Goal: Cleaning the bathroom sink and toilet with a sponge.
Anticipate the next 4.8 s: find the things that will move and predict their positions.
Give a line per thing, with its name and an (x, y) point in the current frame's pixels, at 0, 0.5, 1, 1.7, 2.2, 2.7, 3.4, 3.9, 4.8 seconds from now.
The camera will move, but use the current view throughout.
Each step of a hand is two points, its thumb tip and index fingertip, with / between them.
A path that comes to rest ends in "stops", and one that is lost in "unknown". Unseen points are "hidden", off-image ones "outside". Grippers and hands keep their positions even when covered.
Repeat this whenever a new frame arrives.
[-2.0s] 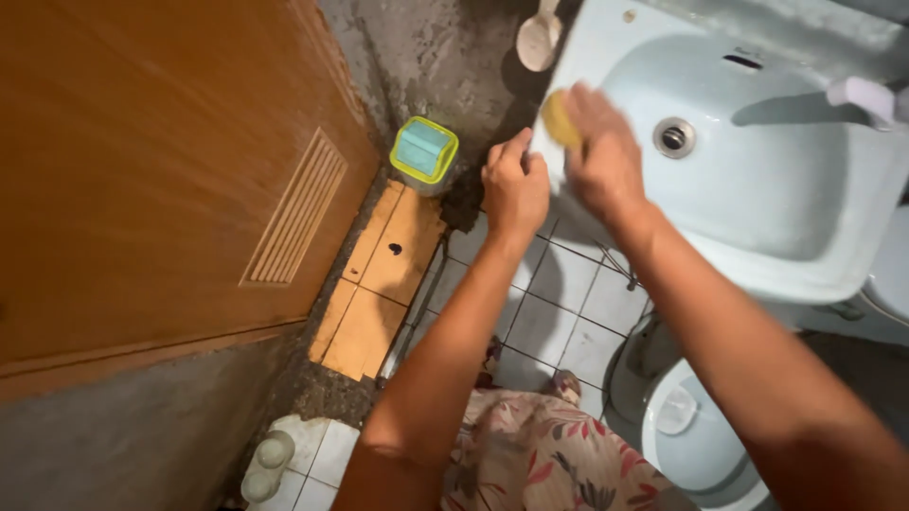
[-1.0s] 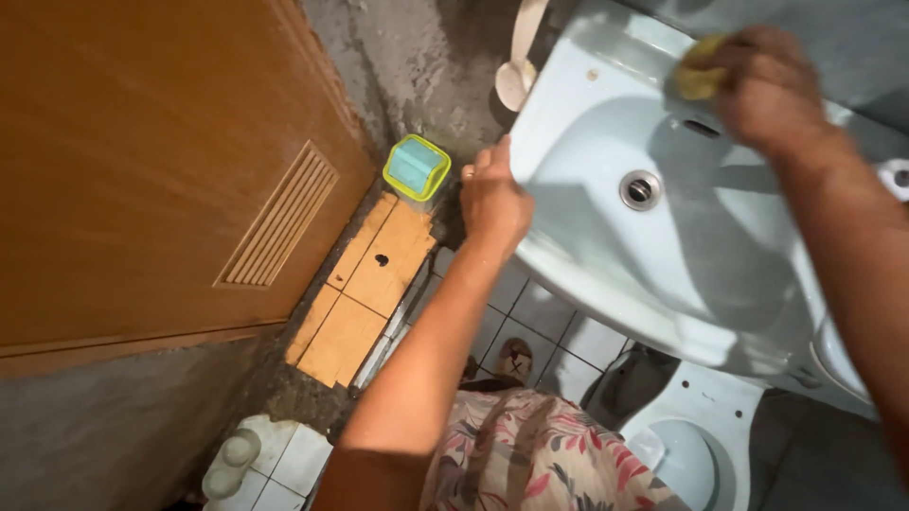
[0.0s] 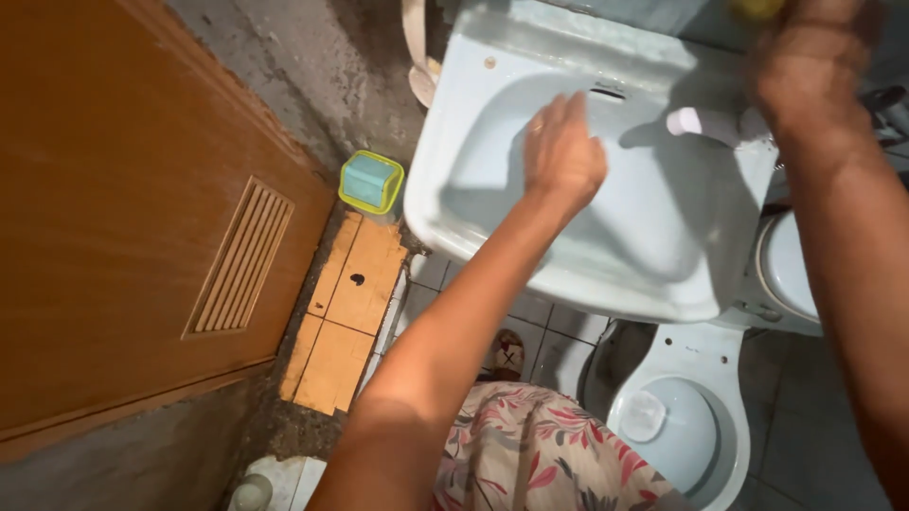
round yellow sponge: (757, 9) (787, 152) (748, 267) (551, 262) (560, 221) (520, 253) (685, 302) (503, 257) (434, 191)
left hand: (595, 142)/(575, 93) (749, 127)/(773, 81) (698, 186)/(729, 134) (456, 197)/(443, 160) (450, 208)/(435, 176) (442, 206)/(435, 181) (458, 237)/(439, 210) (466, 283)/(485, 236) (447, 217)/(423, 185)
right hand: (807, 58)/(789, 33) (781, 164)/(801, 130) (728, 302)/(721, 253) (540, 285)/(522, 261) (565, 237)/(567, 238) (522, 297)/(490, 274) (700, 310)/(717, 291) (520, 255)/(507, 256) (590, 288)/(576, 269)

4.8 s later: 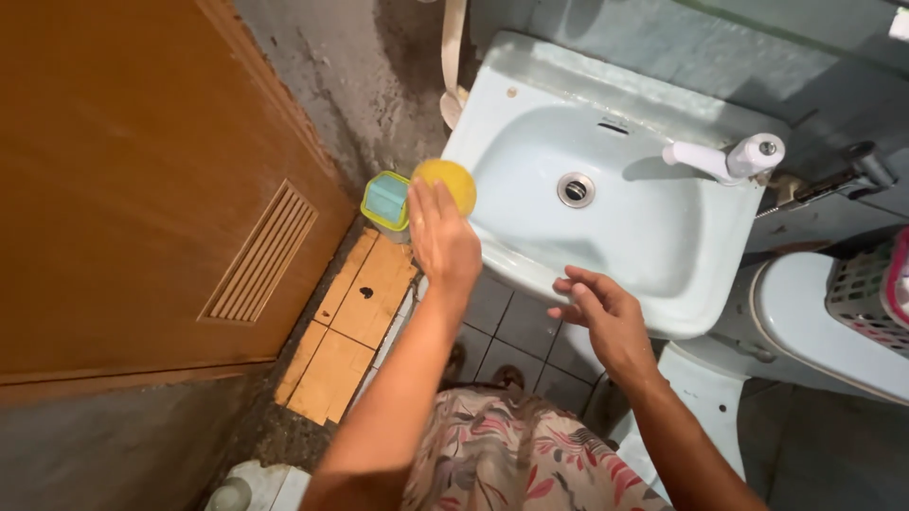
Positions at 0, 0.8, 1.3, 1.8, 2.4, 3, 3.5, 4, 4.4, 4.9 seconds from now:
round yellow sponge: (445, 187) (541, 32) (777, 138) (672, 140) (577, 104) (676, 171) (697, 272) (526, 234) (541, 174) (594, 241)
left hand: (454, 213)/(435, 180) (555, 66)/(535, 42) (722, 128)/(743, 116) (656, 141)/(667, 142) (576, 123)/(579, 97) (683, 193)/(676, 179) (675, 281)/(676, 279) (523, 260)/(512, 252) (448, 218)/(432, 164) (443, 220)/(433, 165)
right hand: (581, 286)/(569, 270) (606, 275)/(593, 269) (612, 283)/(598, 274) (618, 285)/(604, 275) (619, 291)/(606, 279) (653, 305)/(637, 291) (702, 281)/(709, 266) (531, 229)/(548, 219) (542, 182)/(555, 175) (590, 261)/(596, 238)

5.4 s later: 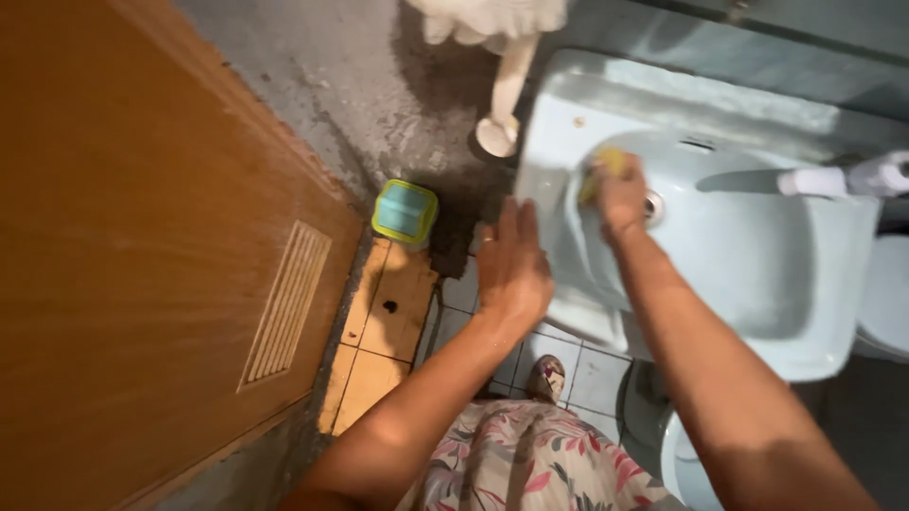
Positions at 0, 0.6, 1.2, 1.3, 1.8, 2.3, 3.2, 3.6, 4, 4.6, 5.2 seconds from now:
round yellow sponge: (605, 170) (821, 205) (801, 180) (798, 177) (877, 103) (622, 97) (492, 226) (635, 315) (879, 263) (875, 210) outside
left hand: (537, 258)/(526, 201) (666, 220)/(666, 184) (590, 223)/(590, 191) (584, 221)/(587, 191) (537, 221)/(528, 179) (503, 236)/(507, 190) (455, 193)/(479, 196) (545, 186)/(534, 162) (823, 201)/(830, 171) (834, 206)/(824, 198) (850, 190)/(855, 172)
right hand: (603, 164)/(609, 160) (855, 223)/(844, 197) (849, 179)/(874, 177) (815, 181)/(843, 182) (845, 129)/(890, 114) (618, 127)/(629, 96) (488, 270)/(486, 249) (663, 342)/(645, 321) (889, 272)/(889, 257) (852, 254)/(847, 218) outside

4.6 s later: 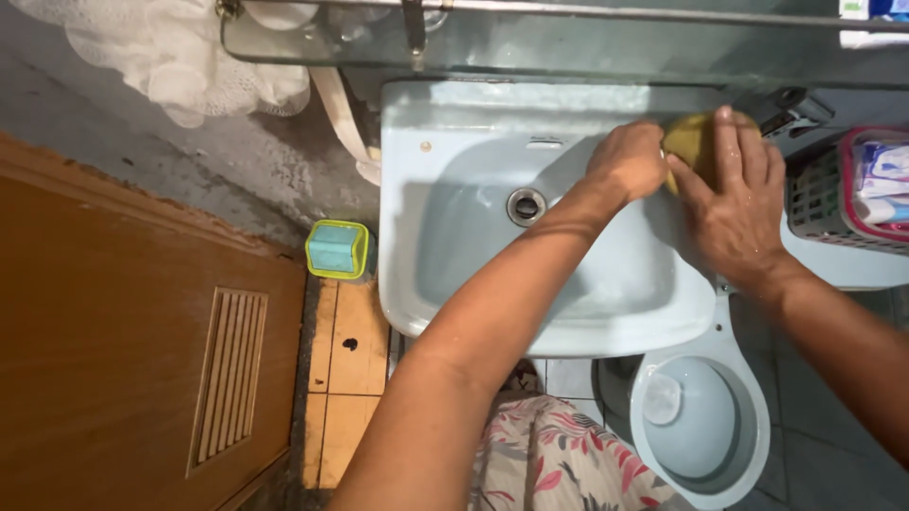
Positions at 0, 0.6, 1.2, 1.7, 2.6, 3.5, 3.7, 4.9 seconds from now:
round yellow sponge: (692, 148) (714, 108) (552, 178) hidden hidden (571, 163) (571, 169) hidden
white plastic faucet knob: (696, 130) (696, 130) (692, 118) (691, 124) (691, 124) (699, 119) (694, 123) (720, 126)
left hand: (668, 152)/(661, 146) (672, 134)/(673, 118) (707, 135)/(720, 122) (573, 126)/(547, 95) (564, 131)/(579, 150) (723, 140)/(692, 113) (702, 137)/(694, 105) (578, 172)/(582, 186)
right hand: (690, 191)/(673, 161) (724, 136)/(725, 111) (596, 183)/(578, 189) (588, 135)/(554, 135) (567, 139)/(553, 156) (624, 149)/(602, 142) (626, 146)/(604, 138) (576, 186)/(559, 193)

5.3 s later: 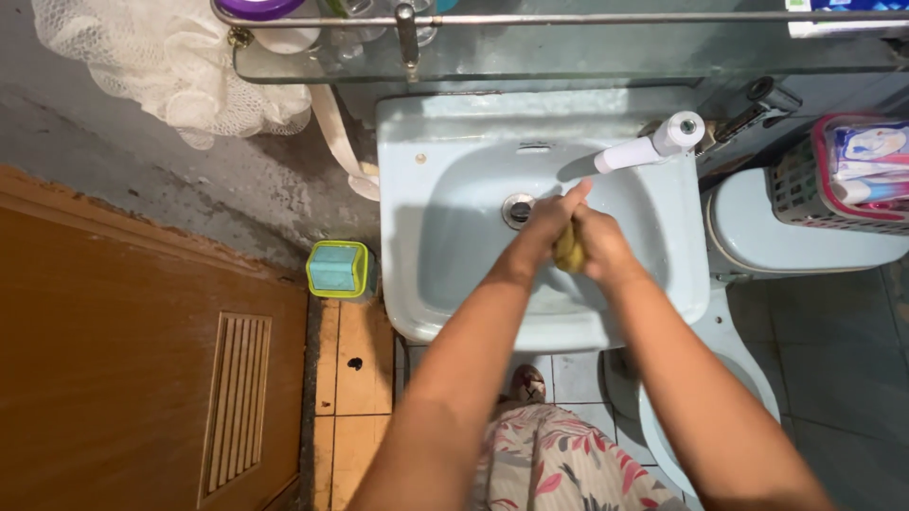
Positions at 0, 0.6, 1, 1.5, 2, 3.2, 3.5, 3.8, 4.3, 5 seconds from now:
round yellow sponge: (568, 246) (665, 173) (653, 309) (585, 335) (525, 358) (695, 138) (702, 252) (757, 98) (639, 79) (565, 40)
left hand: (583, 183)/(586, 207) (606, 234)/(589, 232) (564, 249)/(555, 244) (428, 249)/(433, 236) (510, 291)/(512, 278) (654, 311)/(647, 272) (641, 295)/(632, 264) (591, 118)/(574, 89) (553, 105)/(549, 89) (421, 108)/(415, 87)
right hand: (575, 204)/(559, 212) (666, 199)/(691, 143) (645, 336)/(645, 281) (412, 375)/(396, 345) (532, 405)/(504, 387) (673, 148)/(677, 144) (686, 255)/(696, 236) (726, 125)/(746, 80) (636, 113)/(639, 84) (528, 22)/(522, 32)

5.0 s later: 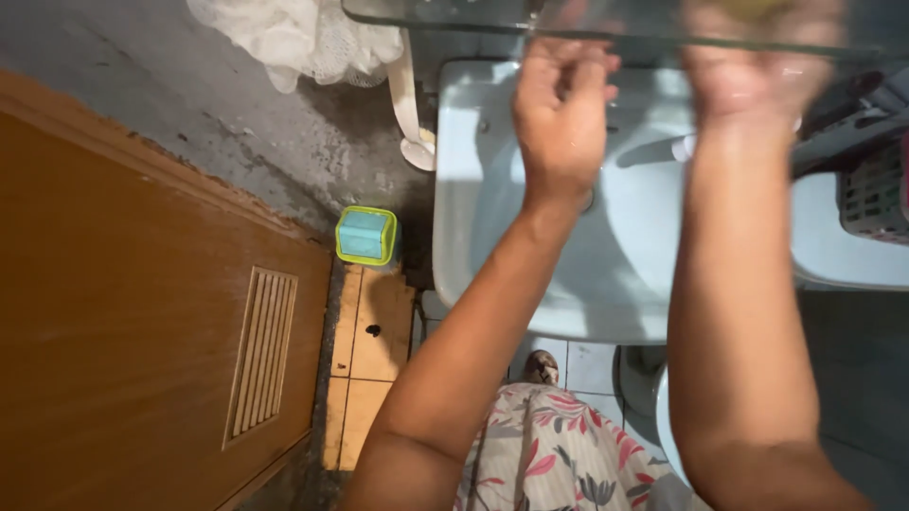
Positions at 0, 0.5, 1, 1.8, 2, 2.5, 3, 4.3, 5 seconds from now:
round yellow sponge: (756, 7) (881, 58) outside (517, 45) (531, 75) (779, 63) (496, 108) (454, 265) (693, 261)
left hand: (593, 53)/(589, 31) (668, 56)/(653, 2) (625, 75)/(603, 15) (452, 86)/(420, 51) (470, 88)/(430, 54) (525, 166)/(495, 131) (479, 187)/(462, 158) (429, 263)/(417, 252) (611, 279)/(599, 250)

